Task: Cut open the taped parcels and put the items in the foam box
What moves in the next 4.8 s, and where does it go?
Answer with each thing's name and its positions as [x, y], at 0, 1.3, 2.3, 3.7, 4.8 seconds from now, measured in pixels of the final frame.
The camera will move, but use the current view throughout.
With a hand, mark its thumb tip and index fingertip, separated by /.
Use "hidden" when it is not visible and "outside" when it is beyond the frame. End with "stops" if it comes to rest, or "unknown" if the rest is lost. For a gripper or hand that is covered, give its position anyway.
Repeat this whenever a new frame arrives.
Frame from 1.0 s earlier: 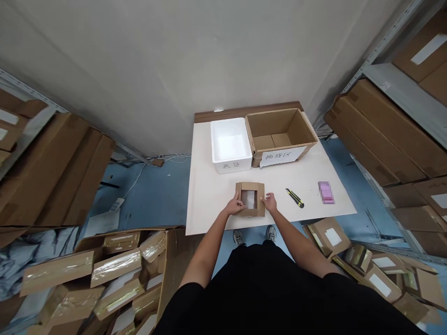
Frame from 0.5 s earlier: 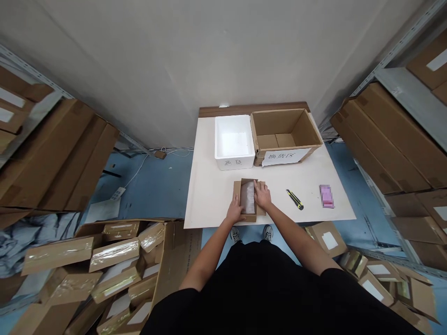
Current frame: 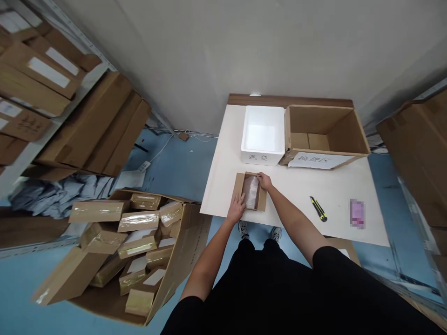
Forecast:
small open cardboard box: [250, 192] [243, 183] [233, 182] stops
translucent white wrapping sleeve: [251, 192] [243, 180] [282, 196] [264, 190] [276, 195]
orange illustrated packet: hidden [245, 182] [282, 197] [279, 195] [305, 156]
left hand: [245, 208]/[245, 209] [241, 207]/[242, 205] [268, 201]/[270, 195] [275, 199]/[274, 197] [297, 163]/[290, 152]
right hand: [258, 177]/[256, 173] [239, 186]/[245, 183] [283, 195]/[286, 195] [284, 206]/[280, 199] [320, 173]/[318, 159]

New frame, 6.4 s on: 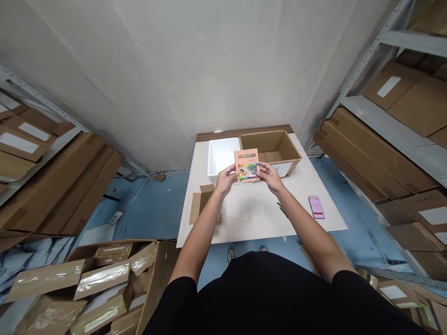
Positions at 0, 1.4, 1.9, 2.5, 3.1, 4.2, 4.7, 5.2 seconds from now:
small open cardboard box: [202, 205] [202, 205] [202, 205] [202, 205] [202, 205] [237, 191] [369, 215] outside
translucent white wrapping sleeve: [244, 206] [244, 206] [244, 206] [245, 209] [234, 200] [225, 203] [325, 238] outside
orange illustrated packet: [247, 165] [229, 170] stops
left hand: [239, 171]/[238, 162] [220, 161]/[220, 158] [233, 190]/[231, 187] [236, 211]/[229, 205] [236, 210]/[239, 206] [228, 209]/[226, 201] unknown
right hand: [256, 172]/[256, 162] [240, 159]/[242, 156] [252, 183]/[251, 179] [255, 209]/[255, 205] [240, 195]/[242, 196] [243, 217]/[242, 207] [345, 238]/[349, 232] outside

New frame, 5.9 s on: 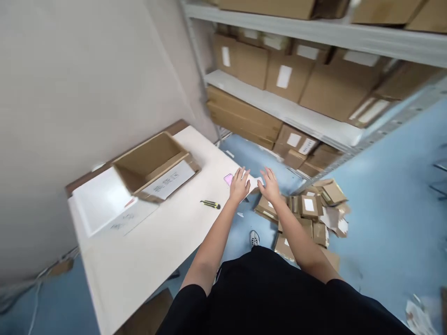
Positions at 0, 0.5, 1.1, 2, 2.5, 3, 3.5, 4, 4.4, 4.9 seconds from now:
taped cardboard parcel: outside outside outside outside outside outside hidden outside [127, 248] [156, 239]
left hand: [249, 181]/[250, 169] [142, 232]/[135, 220] [78, 314]/[59, 308] outside outside outside unknown
right hand: [260, 181]/[259, 170] [164, 217]/[156, 205] [100, 277]/[83, 270] outside outside outside outside outside [146, 248]/[142, 230] [170, 239]/[174, 222]

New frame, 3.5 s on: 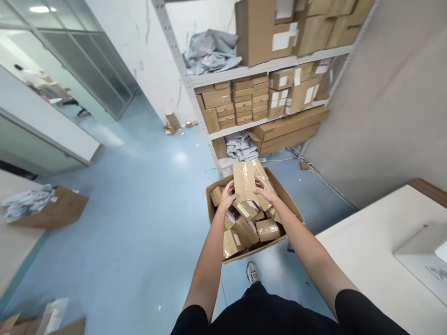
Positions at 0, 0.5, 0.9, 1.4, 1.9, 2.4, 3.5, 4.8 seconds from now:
taped cardboard parcel: [244, 181] [389, 238] outside outside [444, 329] outside outside outside
left hand: [240, 193]/[235, 181] [372, 250]/[365, 224] [445, 321]/outside [423, 318]/[422, 303] [422, 324]/[418, 303] [446, 334]/[426, 292] outside/[431, 319] outside/[444, 330]
right hand: [253, 191]/[253, 174] [405, 266]/[408, 240] outside outside outside outside outside outside

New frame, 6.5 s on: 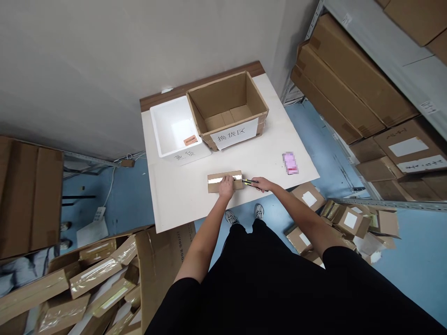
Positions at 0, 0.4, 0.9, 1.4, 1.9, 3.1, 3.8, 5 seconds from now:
yellow and black utility knife: [251, 183] [251, 179] [250, 182] [252, 182] [246, 175] [240, 171] [245, 175] [244, 174]
left hand: [234, 189]/[234, 180] [233, 181]/[229, 170] [232, 179]/[230, 171] [233, 179]/[231, 171] [226, 178]/[220, 173] [229, 191]/[228, 180] [231, 192]/[225, 177] [231, 193]/[227, 181]
right hand: [250, 184]/[251, 186] [252, 181]/[251, 182] [250, 186]/[248, 181] [255, 185]/[254, 180] [236, 177]/[245, 173] [239, 174]/[241, 174] [242, 179]/[250, 179] [242, 177]/[249, 178]

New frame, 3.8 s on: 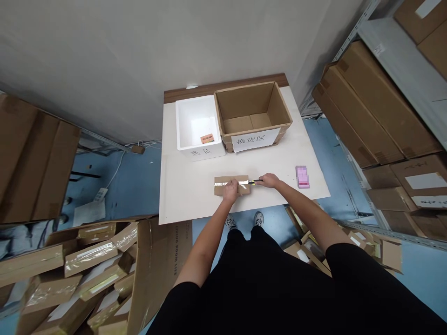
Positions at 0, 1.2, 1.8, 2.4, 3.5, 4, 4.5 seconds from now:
taped cardboard parcel: [232, 185] [232, 186] [232, 184] [231, 185] [235, 184] [239, 185] [223, 184]
yellow and black utility knife: [257, 181] [256, 179] [259, 182] [254, 188] [256, 179] [256, 187] [233, 177]
left hand: [240, 195]/[237, 179] [240, 196]/[238, 184] [241, 187]/[239, 181] [238, 185]/[235, 174] [235, 185]/[233, 175] [234, 186]/[228, 178] [219, 191]/[218, 187]
right hand: [254, 184]/[260, 185] [254, 182]/[261, 184] [258, 181]/[261, 187] [253, 192]/[253, 186] [247, 181]/[255, 181] [250, 181]/[250, 182] [226, 178]/[227, 173]

